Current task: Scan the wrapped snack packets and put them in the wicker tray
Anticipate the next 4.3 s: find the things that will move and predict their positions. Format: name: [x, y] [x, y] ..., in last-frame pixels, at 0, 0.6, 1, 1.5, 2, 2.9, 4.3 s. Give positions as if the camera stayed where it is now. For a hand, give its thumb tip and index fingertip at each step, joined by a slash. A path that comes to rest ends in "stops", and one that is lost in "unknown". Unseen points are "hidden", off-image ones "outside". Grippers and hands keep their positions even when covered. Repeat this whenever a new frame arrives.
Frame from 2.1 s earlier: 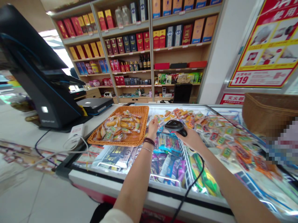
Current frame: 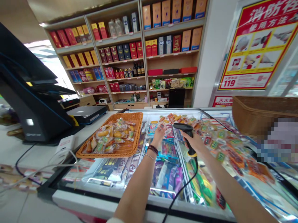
black handheld barcode scanner: [185, 132] [176, 133] [176, 133] [162, 120] [157, 119] [180, 129] [174, 128]
reddish wrapped snack packet: [162, 127] [155, 126] [156, 126] [138, 117] [129, 120] hidden hidden
left hand: [167, 126]/[166, 125] [159, 124]/[160, 124] [159, 124]/[160, 124] [140, 116]/[142, 119] [137, 121]/[137, 114] unknown
right hand: [178, 131]/[185, 137] [174, 139]/[179, 144] [175, 140]/[180, 144] [156, 121]/[161, 125] [154, 119]/[158, 124] [174, 129]/[179, 135] [170, 132]/[175, 138]

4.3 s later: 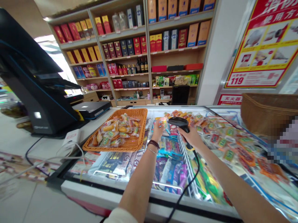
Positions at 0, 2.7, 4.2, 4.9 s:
black handheld barcode scanner: [180, 124] [184, 117] [178, 116] [152, 115]
right hand: [176, 128]/[181, 134] [177, 117]/[181, 123] [171, 116]/[175, 123] [147, 115]/[151, 119]

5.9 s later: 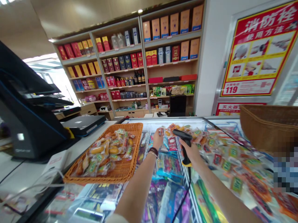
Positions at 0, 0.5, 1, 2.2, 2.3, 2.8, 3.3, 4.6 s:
black handheld barcode scanner: [184, 140] [176, 141] [173, 144] [153, 132] [159, 132] [200, 144] [199, 145] [193, 145]
red-labelled snack packet: [161, 132] [156, 137] [155, 136] [130, 127] [130, 127] [134, 131] stops
orange wrapped snack packet: hidden hidden hidden hidden hidden [174, 128] [174, 130] [162, 140]
left hand: [164, 133]/[163, 129] [162, 137]/[158, 132] [158, 136]/[155, 131] [133, 124]/[130, 121] [139, 124]/[136, 120] [185, 131]/[185, 126] [180, 139]/[183, 135] [171, 140]/[163, 136]
right hand: [177, 138]/[182, 146] [171, 144]/[176, 150] [170, 147]/[175, 154] [147, 132]/[153, 137] [153, 131]/[159, 137] [193, 140]/[197, 147] [193, 142]/[197, 149] [186, 144]/[191, 151]

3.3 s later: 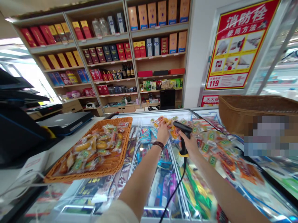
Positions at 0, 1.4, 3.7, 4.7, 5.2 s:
black handheld barcode scanner: [183, 133] [179, 133] [146, 126] [182, 137] [174, 137]
orange wrapped snack packet: [162, 121] [151, 132] hidden hidden hidden
green-labelled snack packet: hidden hidden hidden [158, 127] [150, 127]
left hand: [168, 130]/[170, 126] [159, 131]/[152, 128] unknown
right hand: [178, 131]/[182, 136] [172, 133]/[177, 138] [139, 126]/[145, 132] [175, 136]/[180, 141] [172, 143]/[177, 149]

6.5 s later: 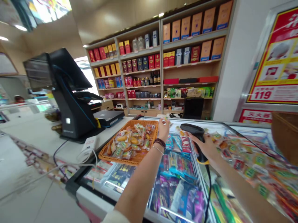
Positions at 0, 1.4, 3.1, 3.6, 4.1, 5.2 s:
black handheld barcode scanner: [195, 134] [226, 154] [197, 135] [174, 135] [231, 148] [210, 151]
orange wrapped snack packet: hidden [193, 135] [166, 124] [138, 125] hidden hidden
left hand: [166, 120]/[163, 118] [202, 142]/[200, 140] [173, 126]/[168, 122] [142, 123]/[141, 120] [198, 140]/[197, 136] [186, 138]/[185, 136]
right hand: [187, 135]/[193, 142] [219, 151]/[223, 160] [188, 133]/[193, 141] [168, 134]/[172, 141] [221, 143]/[224, 149] [206, 157]/[213, 165]

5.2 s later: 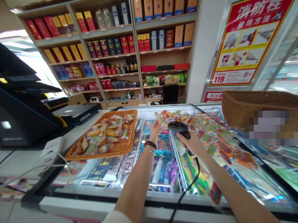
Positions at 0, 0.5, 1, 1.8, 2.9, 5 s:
black handheld barcode scanner: [180, 128] [177, 131] [177, 131] [178, 132] [177, 132] [186, 128]
right hand: [177, 134]/[182, 139] [176, 136]/[179, 140] [177, 136]/[179, 140] [178, 137]/[179, 138] [177, 138]/[179, 138] [180, 127]/[185, 133]

